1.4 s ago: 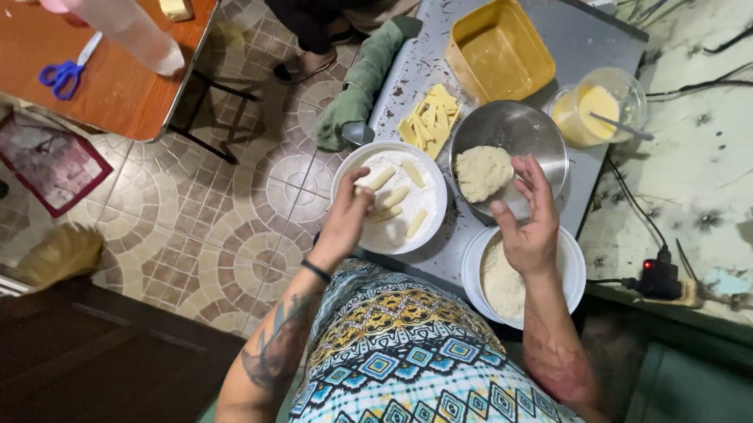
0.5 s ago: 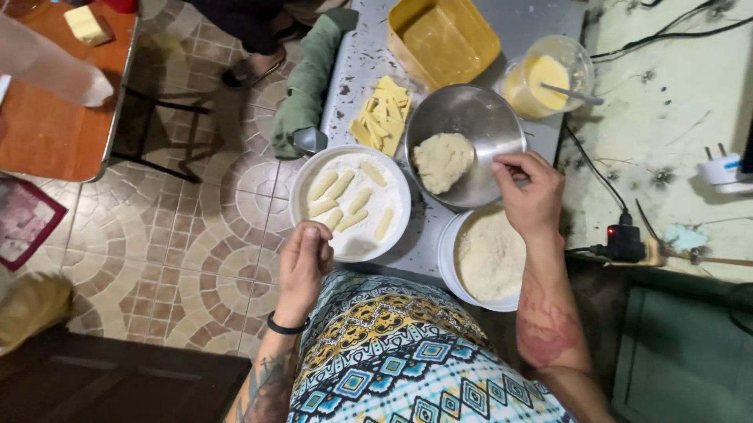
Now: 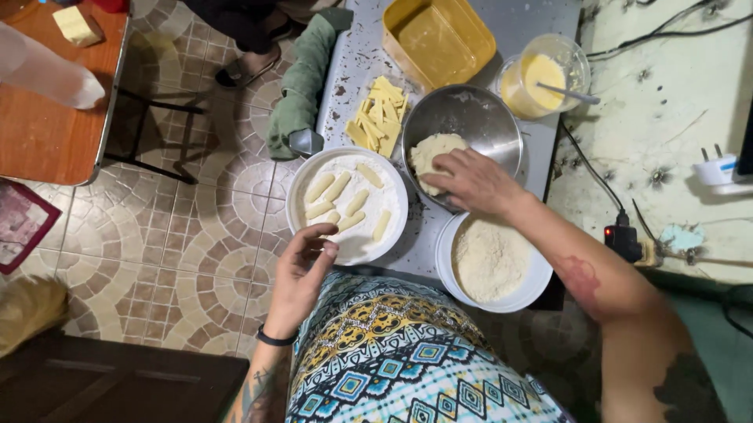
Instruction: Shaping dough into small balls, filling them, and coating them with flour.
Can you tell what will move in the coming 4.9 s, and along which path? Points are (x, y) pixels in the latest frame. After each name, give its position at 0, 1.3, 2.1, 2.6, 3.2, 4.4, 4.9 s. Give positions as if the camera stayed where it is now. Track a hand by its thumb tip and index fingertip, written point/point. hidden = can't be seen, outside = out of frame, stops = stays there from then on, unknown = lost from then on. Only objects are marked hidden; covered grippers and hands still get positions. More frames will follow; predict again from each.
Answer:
small piece of dough: hidden (459, 153) (456, 160) (460, 165) (495, 163) (443, 186) hidden
left hand: (336, 250)/(334, 226) (334, 230)/(334, 208) (451, 170)/(452, 150) (455, 164)/(455, 158) (442, 175)/(443, 169) (431, 150)/(452, 143) (441, 153)/(452, 187)
right hand: (447, 192)/(423, 178) (456, 165)/(450, 142) (461, 164)/(461, 153) (468, 168)/(465, 157) (506, 167)/(505, 154) (435, 188)/(434, 171) (512, 166)/(526, 142)

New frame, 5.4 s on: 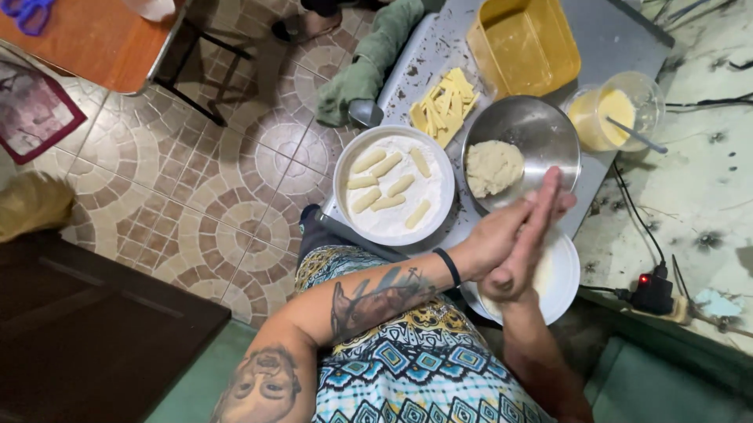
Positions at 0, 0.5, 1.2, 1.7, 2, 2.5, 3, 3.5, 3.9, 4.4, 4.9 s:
small piece of dough: hidden hidden (320, 300) (322, 302) (313, 302) (300, 309) stops
left hand: (536, 192)/(571, 196) (422, 210)/(439, 207) (326, 300)/(331, 283) (319, 296)/(327, 287) (309, 296)/(319, 285) (294, 300)/(307, 292) (316, 308)/(321, 292) (312, 307)/(319, 294) stops
right hand: (515, 250)/(558, 181) (533, 258)/(572, 237) (503, 253)/(503, 264) (492, 273)/(516, 247) (473, 275)/(497, 238) (490, 245)/(500, 251) (475, 302)/(516, 263) (477, 266)/(493, 239) (487, 255)/(497, 260) (481, 260)/(483, 243) (513, 235)/(515, 240)

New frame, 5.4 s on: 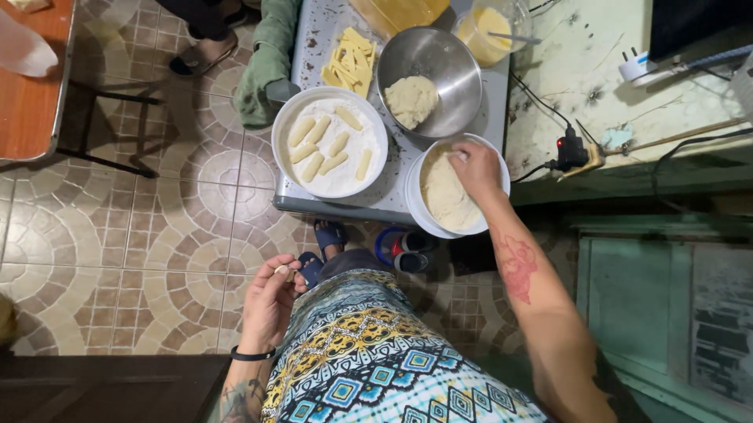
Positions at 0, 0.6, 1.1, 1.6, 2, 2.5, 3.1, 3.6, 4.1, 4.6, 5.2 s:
small piece of dough: (282, 270) (284, 268) (293, 270) (291, 273) (289, 270) (284, 273) (347, 246) (398, 217) (444, 192) (490, 188) (516, 183)
left hand: (287, 268)/(291, 258) (288, 267)/(294, 257) (289, 264)/(296, 252) (282, 266)/(295, 251) (280, 264)/(295, 250) (275, 266)/(290, 252) (340, 236)/(357, 229) (393, 205)/(405, 200) (441, 178)/(451, 174) (504, 195)/(506, 153) (472, 186)/(461, 187)
right hand: (452, 155)/(451, 148) (448, 155)/(456, 163) (440, 177)/(438, 160) (442, 172)/(434, 163) (422, 191)/(429, 189) (445, 177)/(452, 185) (456, 182)/(458, 185) (447, 206)/(449, 172) (477, 174)/(476, 169) (495, 181)/(488, 179) (527, 178)/(516, 172)

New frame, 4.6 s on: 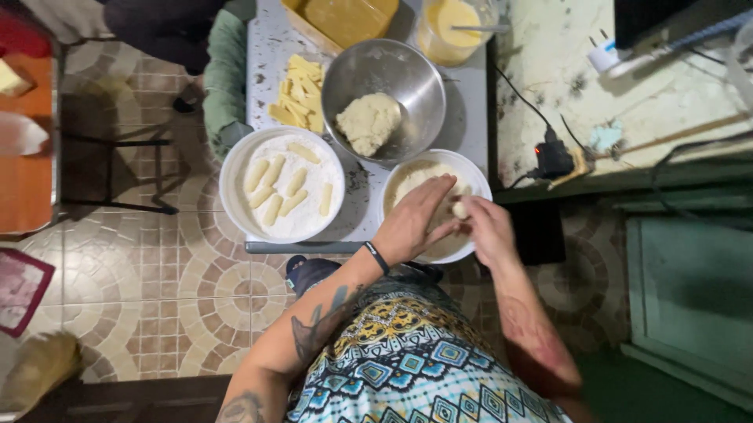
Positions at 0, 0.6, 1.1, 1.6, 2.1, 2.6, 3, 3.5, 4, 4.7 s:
small piece of dough: (460, 209) (482, 204) (475, 198) (477, 196) (488, 188) (484, 185) (483, 186) (482, 188) (488, 189) (480, 188)
left hand: (460, 226)/(455, 180) (444, 206)/(435, 207) (445, 204)/(449, 196) (448, 200)/(447, 197) (457, 197)/(441, 209) (453, 207)/(453, 206) (445, 210)/(447, 199) (455, 207)/(435, 215) (462, 207)/(441, 211) (384, 173)/(398, 175)
right hand: (464, 201)/(457, 198) (491, 198)/(482, 191) (485, 193)/(481, 184) (485, 192)/(483, 182) (497, 184)/(491, 176) (494, 182)/(489, 172) (482, 188)/(486, 175) (481, 189)/(486, 176) (488, 189)/(492, 177) (479, 179)/(478, 175)

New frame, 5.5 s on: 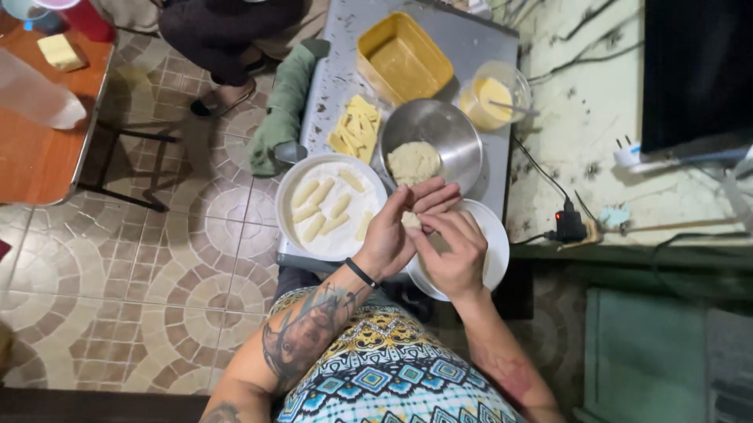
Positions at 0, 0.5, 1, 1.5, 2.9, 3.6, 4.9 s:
small piece of dough: (411, 220) (391, 218) (387, 204) (427, 200) (364, 189) (328, 200) (302, 182)
left hand: (406, 186)/(442, 178) (379, 165)/(427, 170) (372, 155)/(427, 168) (425, 211)/(428, 187) (361, 199)/(361, 187) (324, 194)/(324, 184) (297, 204)/(296, 175)
right hand: (409, 228)/(420, 216) (383, 169)/(383, 145) (384, 149)/(388, 119) (446, 133)/(456, 107) (370, 203)/(377, 162) (339, 193)/(340, 187) (320, 188)/(320, 180)

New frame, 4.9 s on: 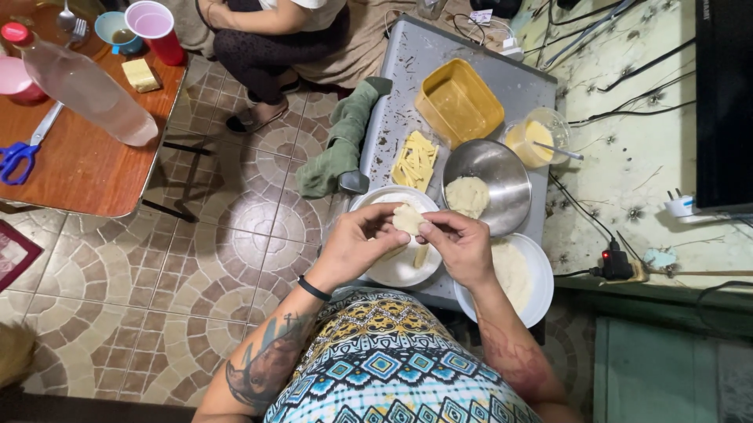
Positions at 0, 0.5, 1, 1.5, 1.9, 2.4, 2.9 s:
small piece of dough: (408, 220) (400, 230) (400, 224) (400, 231) (394, 224) (388, 226) (382, 222)
left hand: (407, 241)/(404, 214) (406, 233)/(408, 226) (399, 234)/(397, 217) (394, 228)/(396, 222) (388, 233)/(390, 221) (382, 229)/(382, 219) (383, 230)/(379, 212)
right hand: (422, 226)/(421, 218) (406, 231)/(406, 221) (403, 234)/(408, 215) (397, 237)/(402, 219) (397, 230)/(398, 217) (395, 234)/(396, 211) (385, 236)/(390, 227)

